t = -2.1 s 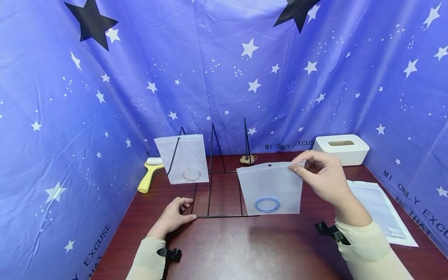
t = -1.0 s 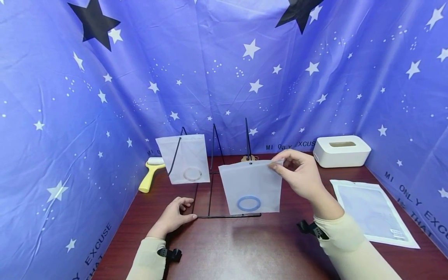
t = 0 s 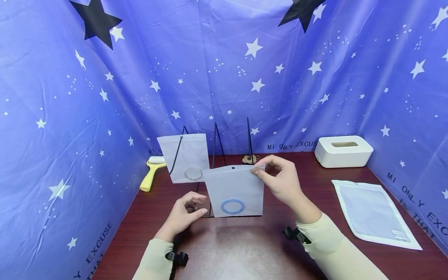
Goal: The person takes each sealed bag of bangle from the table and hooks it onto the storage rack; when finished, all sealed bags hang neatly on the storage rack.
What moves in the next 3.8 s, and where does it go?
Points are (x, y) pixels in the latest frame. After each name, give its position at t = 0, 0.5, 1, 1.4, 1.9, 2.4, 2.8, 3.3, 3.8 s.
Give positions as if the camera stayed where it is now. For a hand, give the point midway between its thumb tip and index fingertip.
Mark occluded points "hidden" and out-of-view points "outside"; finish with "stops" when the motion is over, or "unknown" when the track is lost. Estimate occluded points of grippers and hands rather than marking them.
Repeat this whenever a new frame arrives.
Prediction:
sealed bag with blue bangle: (235, 191) (227, 192) (220, 192) (217, 192) (217, 190) (218, 187) (218, 183) (217, 176) (217, 169)
left hand: (207, 205) (209, 209) (206, 209) (202, 208) (201, 207) (200, 205) (200, 201) (200, 193) (200, 184)
right hand: (258, 170) (247, 171) (241, 173) (237, 173) (236, 170) (240, 171) (240, 169) (240, 162) (239, 155)

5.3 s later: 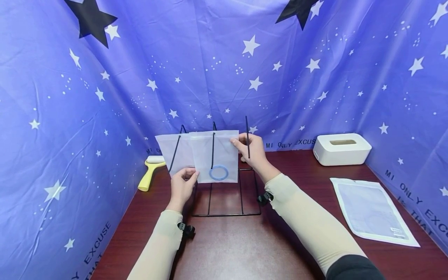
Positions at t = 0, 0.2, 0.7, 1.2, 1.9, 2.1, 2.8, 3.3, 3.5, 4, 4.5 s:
left hand: (200, 172) (200, 172) (200, 172) (200, 172) (199, 172) (199, 172) (194, 181) (193, 192) (193, 195) (193, 202) (194, 207)
right hand: (235, 140) (235, 141) (235, 141) (236, 141) (237, 142) (239, 142) (256, 152) (276, 158) (282, 158) (296, 153) (313, 146)

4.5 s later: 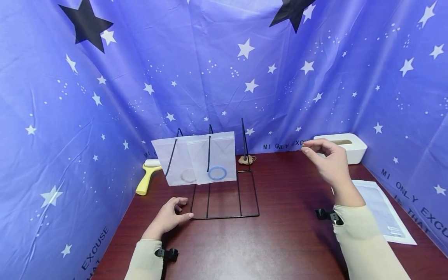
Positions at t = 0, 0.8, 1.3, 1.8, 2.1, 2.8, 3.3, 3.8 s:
right hand: (309, 147) (335, 147) (356, 154) (361, 162) (360, 166) (361, 172) (363, 174) (363, 178)

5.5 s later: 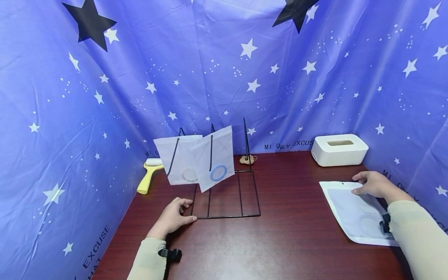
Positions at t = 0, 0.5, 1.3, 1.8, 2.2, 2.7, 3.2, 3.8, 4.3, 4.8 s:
white-edged sealed bag with clear bangle: (360, 212) (360, 212) (360, 212) (359, 212) (353, 207) (347, 203) (341, 197) (334, 190) (325, 179) (314, 181)

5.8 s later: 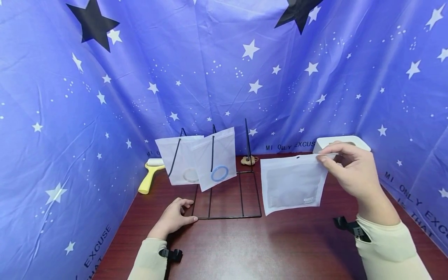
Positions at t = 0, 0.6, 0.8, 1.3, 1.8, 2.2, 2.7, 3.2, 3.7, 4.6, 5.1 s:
white-edged sealed bag with clear bangle: (293, 184) (280, 183) (277, 181) (271, 185) (262, 187) (253, 189) (249, 188) (249, 185) (248, 179) (247, 164) (247, 160)
left hand: (198, 213) (198, 213) (199, 212) (208, 209) (224, 209) (233, 213) (231, 212) (231, 210) (229, 202) (228, 186) (228, 182)
right hand: (326, 156) (315, 156) (312, 156) (304, 159) (293, 162) (281, 163) (275, 163) (273, 160) (271, 154) (269, 140) (268, 136)

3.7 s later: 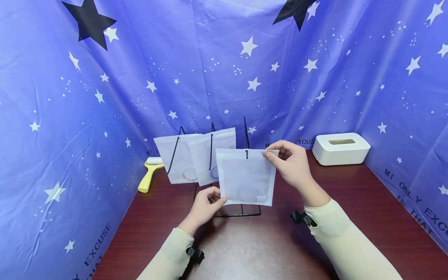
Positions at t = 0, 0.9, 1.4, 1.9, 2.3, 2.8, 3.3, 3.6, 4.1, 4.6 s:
white-edged sealed bag with clear bangle: (246, 177) (245, 162) (245, 159) (246, 156) stops
left hand: (228, 200) (227, 184) (227, 180) stops
right hand: (269, 152) (267, 138) (266, 134) (266, 131) (266, 129) (266, 130) (266, 130) (268, 131) (274, 134) unknown

